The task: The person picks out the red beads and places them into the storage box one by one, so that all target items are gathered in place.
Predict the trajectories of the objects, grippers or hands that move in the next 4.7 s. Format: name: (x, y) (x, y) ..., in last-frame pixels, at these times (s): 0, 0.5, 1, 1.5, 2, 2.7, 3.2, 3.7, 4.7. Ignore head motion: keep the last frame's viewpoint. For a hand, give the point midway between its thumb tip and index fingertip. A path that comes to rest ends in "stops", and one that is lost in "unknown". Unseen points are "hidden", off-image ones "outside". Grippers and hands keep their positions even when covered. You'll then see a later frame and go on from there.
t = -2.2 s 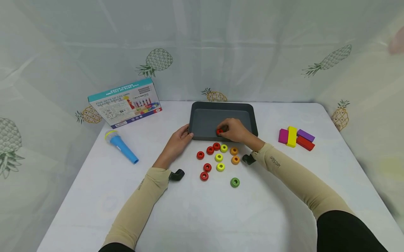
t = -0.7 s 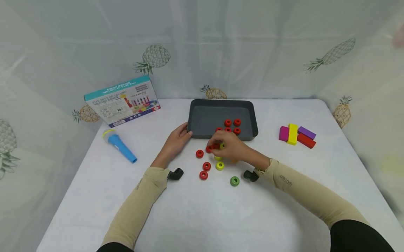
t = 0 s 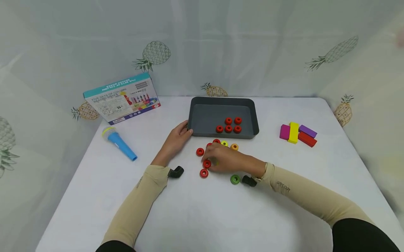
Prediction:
red ring bead: (207, 164) (210, 158) (212, 145) (215, 136) (219, 127) (219, 120) stops
right hand: (206, 168) (209, 162) (211, 149) (216, 137) (220, 129) (221, 121) (220, 120) (219, 120) (214, 126)

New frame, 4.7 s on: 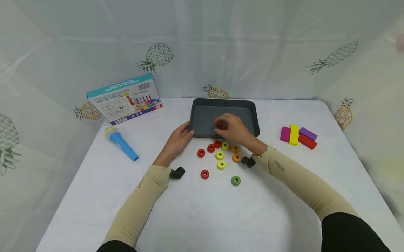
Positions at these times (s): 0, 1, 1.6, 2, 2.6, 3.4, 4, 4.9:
red ring bead: (201, 153) (201, 153) (201, 152) (201, 150) (208, 137) (219, 124) (226, 115) (224, 116)
right hand: (215, 127) (198, 152) (199, 155) (199, 154) (207, 139) (220, 125) (226, 115) (224, 116)

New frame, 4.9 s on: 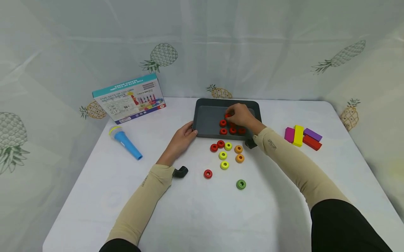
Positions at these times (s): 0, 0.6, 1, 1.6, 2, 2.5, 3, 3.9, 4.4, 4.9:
red ring bead: (208, 174) (208, 174) (208, 174) (208, 174) (207, 175) (208, 174) (209, 168) (210, 155) (211, 138) (212, 126)
right hand: (228, 116) (229, 113) (223, 123) (210, 154) (206, 175) (205, 180) (206, 173) (209, 158) (209, 141) (210, 127)

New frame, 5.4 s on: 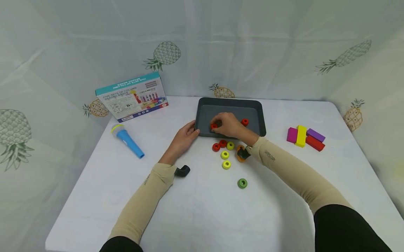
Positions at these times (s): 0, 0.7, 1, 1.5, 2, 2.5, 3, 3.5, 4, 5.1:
red ring bead: (216, 147) (216, 147) (216, 147) (216, 147) (216, 147) (216, 148) (216, 148) (215, 148) (214, 145) (213, 127)
right hand: (212, 128) (214, 129) (214, 129) (216, 126) (215, 140) (216, 152) (215, 151) (214, 150) (213, 146) (212, 128)

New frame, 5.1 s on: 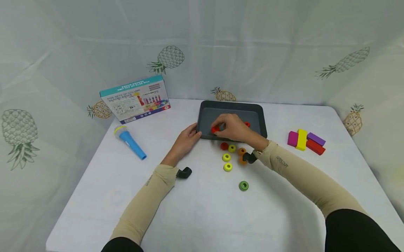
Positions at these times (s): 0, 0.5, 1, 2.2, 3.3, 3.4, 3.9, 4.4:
red ring bead: (215, 130) (216, 120) stops
right hand: (214, 130) (215, 121) (216, 121) (219, 121) (225, 138) (225, 140) (224, 147) (223, 149)

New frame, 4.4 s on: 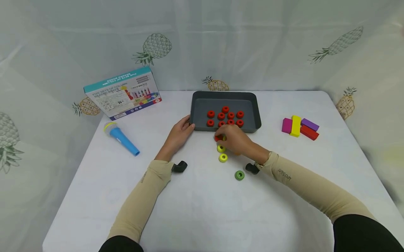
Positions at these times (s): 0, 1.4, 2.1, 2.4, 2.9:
red ring bead: (218, 138) (219, 131) (230, 112) (235, 105) (235, 104)
right hand: (217, 141) (220, 133) (230, 113) (236, 105) (236, 103)

